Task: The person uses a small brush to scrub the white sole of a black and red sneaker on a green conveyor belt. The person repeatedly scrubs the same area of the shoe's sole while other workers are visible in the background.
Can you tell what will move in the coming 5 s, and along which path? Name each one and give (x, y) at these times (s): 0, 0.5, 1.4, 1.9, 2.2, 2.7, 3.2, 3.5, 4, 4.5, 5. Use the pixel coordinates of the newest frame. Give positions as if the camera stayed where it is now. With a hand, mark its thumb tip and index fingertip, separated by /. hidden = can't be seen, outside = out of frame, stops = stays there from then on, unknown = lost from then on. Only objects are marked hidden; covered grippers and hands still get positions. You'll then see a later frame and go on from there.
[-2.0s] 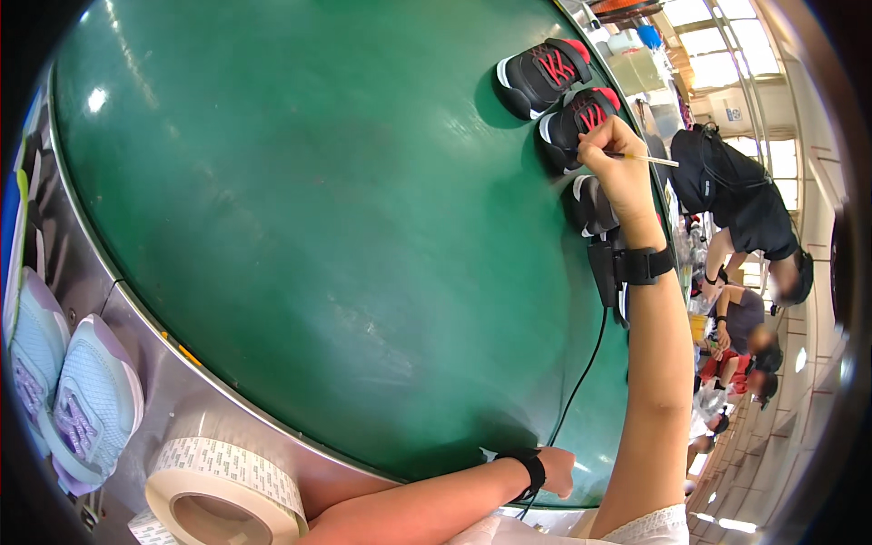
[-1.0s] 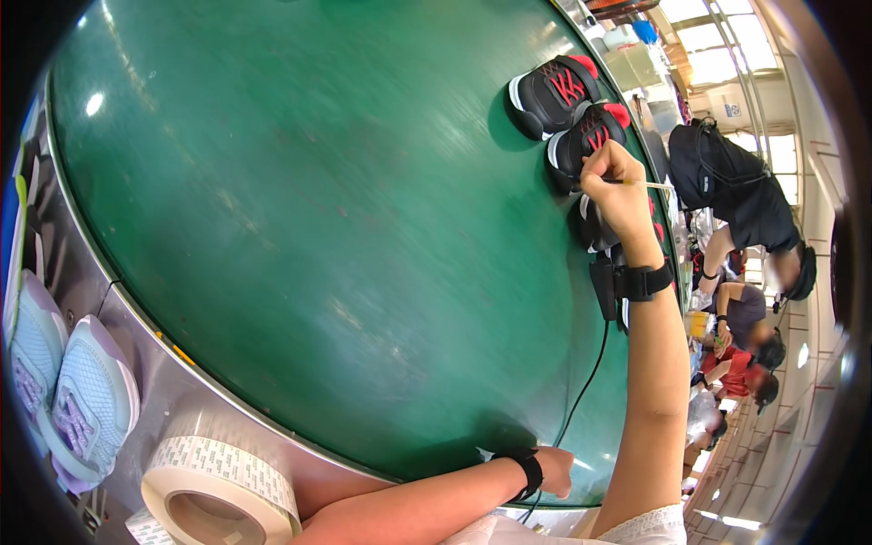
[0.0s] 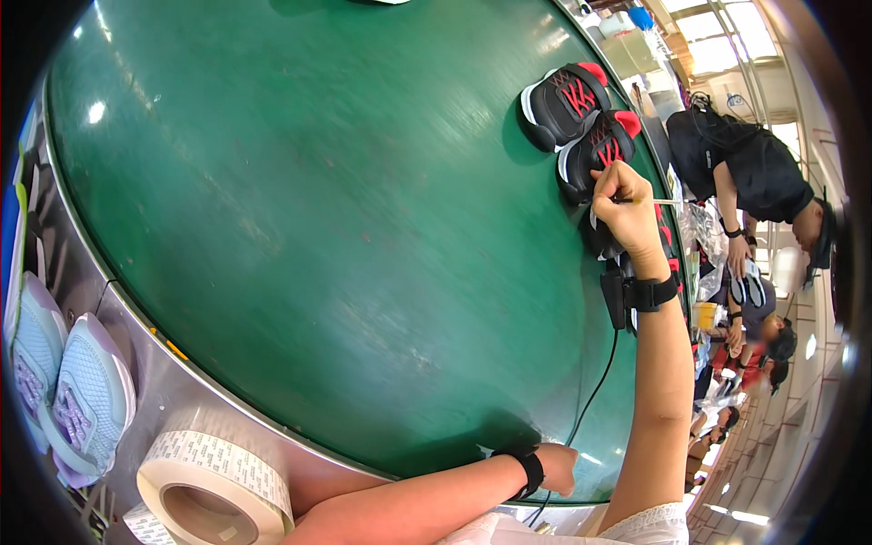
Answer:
small thin brush with pale handle: (646, 202) (639, 164) (628, 177) (634, 186) (641, 200) (648, 215) (647, 226) (647, 233) (608, 68) (548, 51) (533, 51)
right hand: (597, 197)/(611, 198) (581, 147)/(591, 151) (576, 167)/(587, 168) (584, 176)/(595, 177) (592, 188)/(603, 190) (600, 202)/(612, 206) (606, 216)/(618, 218) (607, 224)/(618, 226) (544, 35)/(541, 45) (481, 56)/(494, 55) (474, 71)/(493, 71)

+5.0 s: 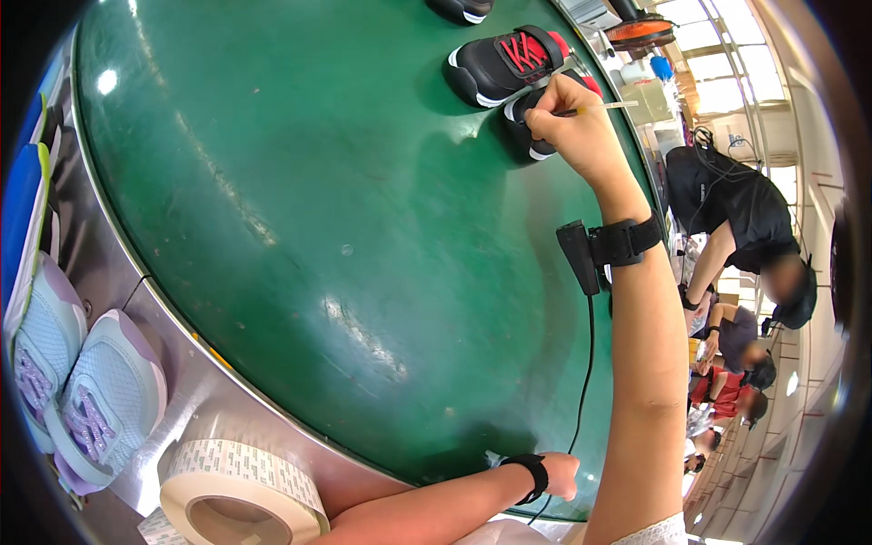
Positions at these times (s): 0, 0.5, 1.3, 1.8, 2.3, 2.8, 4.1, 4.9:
small thin brush with pale handle: (586, 109) (604, 121) (626, 175) (629, 193) (637, 202) (638, 215) (624, 207) (624, 242)
right hand: (532, 117)/(548, 120) (549, 129)/(559, 131) (571, 171)/(586, 173) (580, 191)/(594, 191) (589, 195)/(603, 197) (592, 209)/(606, 212) (567, 194)/(581, 197) (580, 221)/(594, 224)

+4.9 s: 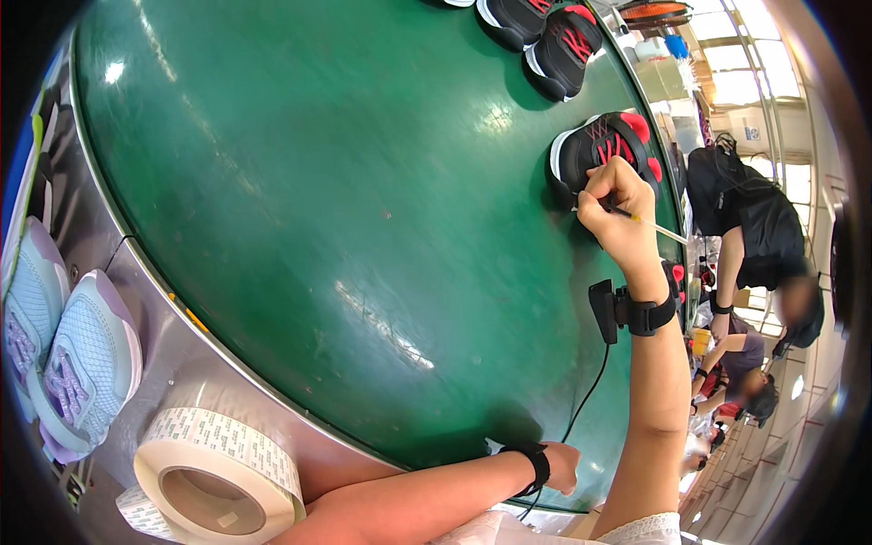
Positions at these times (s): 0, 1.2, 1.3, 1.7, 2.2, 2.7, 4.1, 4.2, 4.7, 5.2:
small thin brush with pale handle: (635, 218) (619, 256) (635, 258) (658, 167) (649, 182) (651, 196) (651, 179) (648, 182) (637, 192) (646, 208)
right hand: (588, 193)/(603, 197) (601, 242)/(616, 248) (604, 242)/(620, 250) (616, 137)/(625, 141) (604, 148)/(614, 155) (611, 167)/(622, 174) (607, 149)/(618, 155) (605, 151)/(615, 159) (596, 165)/(607, 172) (607, 180)/(619, 187)

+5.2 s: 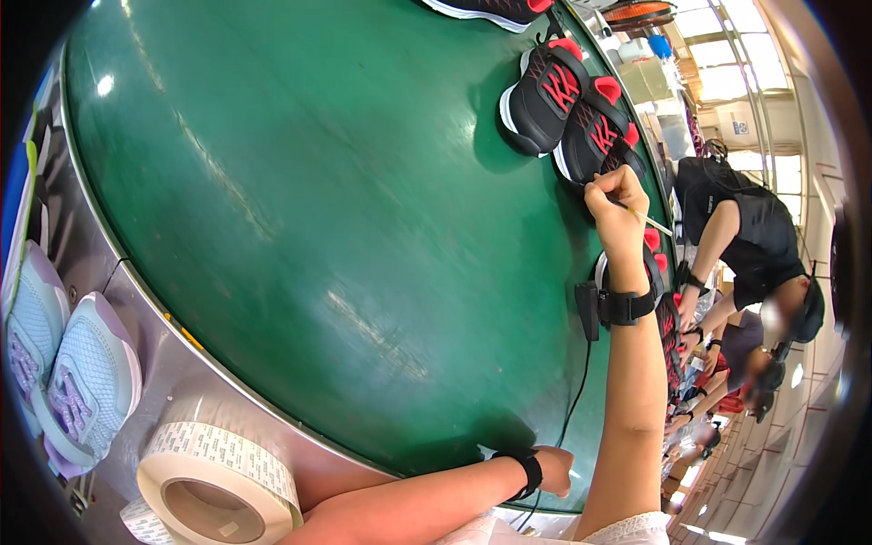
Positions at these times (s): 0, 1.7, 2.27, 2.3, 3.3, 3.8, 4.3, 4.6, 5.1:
small thin brush with pale handle: (631, 210) (643, 254) (662, 275) (658, 276) (620, 286) (625, 283) (649, 302) (640, 170) (564, 175)
black and red sneaker with white sole: (485, 10) (485, 10) (485, 10) (485, 10) (485, 10) (485, 10) (485, 10) (485, 10) (581, 114)
right hand: (591, 184)/(603, 191) (610, 229)/(621, 238) (625, 236)/(635, 242) (625, 236)/(635, 242) (591, 245)/(602, 255) (596, 246)/(607, 258) (627, 261)/(636, 274) (600, 111)/(606, 118) (549, 162)/(560, 130)

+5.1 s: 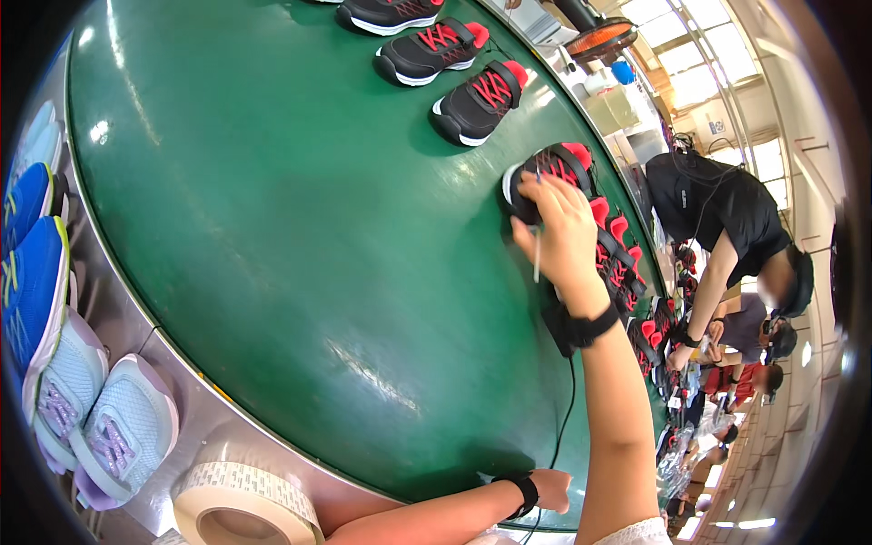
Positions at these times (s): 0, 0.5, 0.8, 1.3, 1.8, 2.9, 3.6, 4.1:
small thin brush with pale handle: (538, 229) (581, 302) (584, 302) (583, 299) (591, 310) (610, 278) (572, 229) (580, 244)
black and red sneaker with white sole: (545, 177) (624, 282) stops
left hand: (558, 508)/(561, 489) (542, 519)/(547, 508) (541, 519)/(545, 508) (546, 518)/(547, 507) (549, 519)/(553, 508) (545, 517)/(551, 507) (565, 508)/(566, 502) (564, 506)/(569, 499)
right hand: (524, 217)/(531, 188) (562, 263)/(564, 263) (559, 266)/(567, 278) (559, 269)/(567, 280) (572, 283)/(579, 295) (578, 246)/(583, 256) (535, 206)/(546, 214) (544, 220)/(555, 229)

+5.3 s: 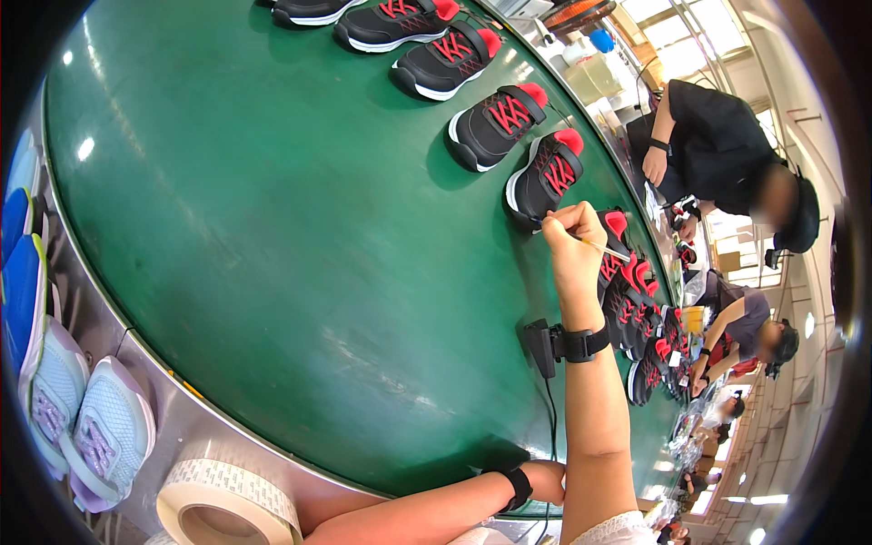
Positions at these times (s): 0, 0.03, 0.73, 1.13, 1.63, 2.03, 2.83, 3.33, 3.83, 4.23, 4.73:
small thin brush with pale handle: (586, 243) (587, 243) (593, 259) (597, 269) (603, 278) (604, 284) (584, 247) (580, 251) (586, 265) (590, 276) (585, 215)
right hand: (549, 220)/(560, 227) (549, 222)/(561, 228) (557, 238)/(571, 246) (562, 250)/(574, 257) (569, 257)/(581, 266) (572, 263)/(584, 272) (545, 222)/(557, 231) (546, 227)/(555, 236) (557, 244)/(566, 251) (559, 258)/(571, 264) (547, 189)/(555, 196)

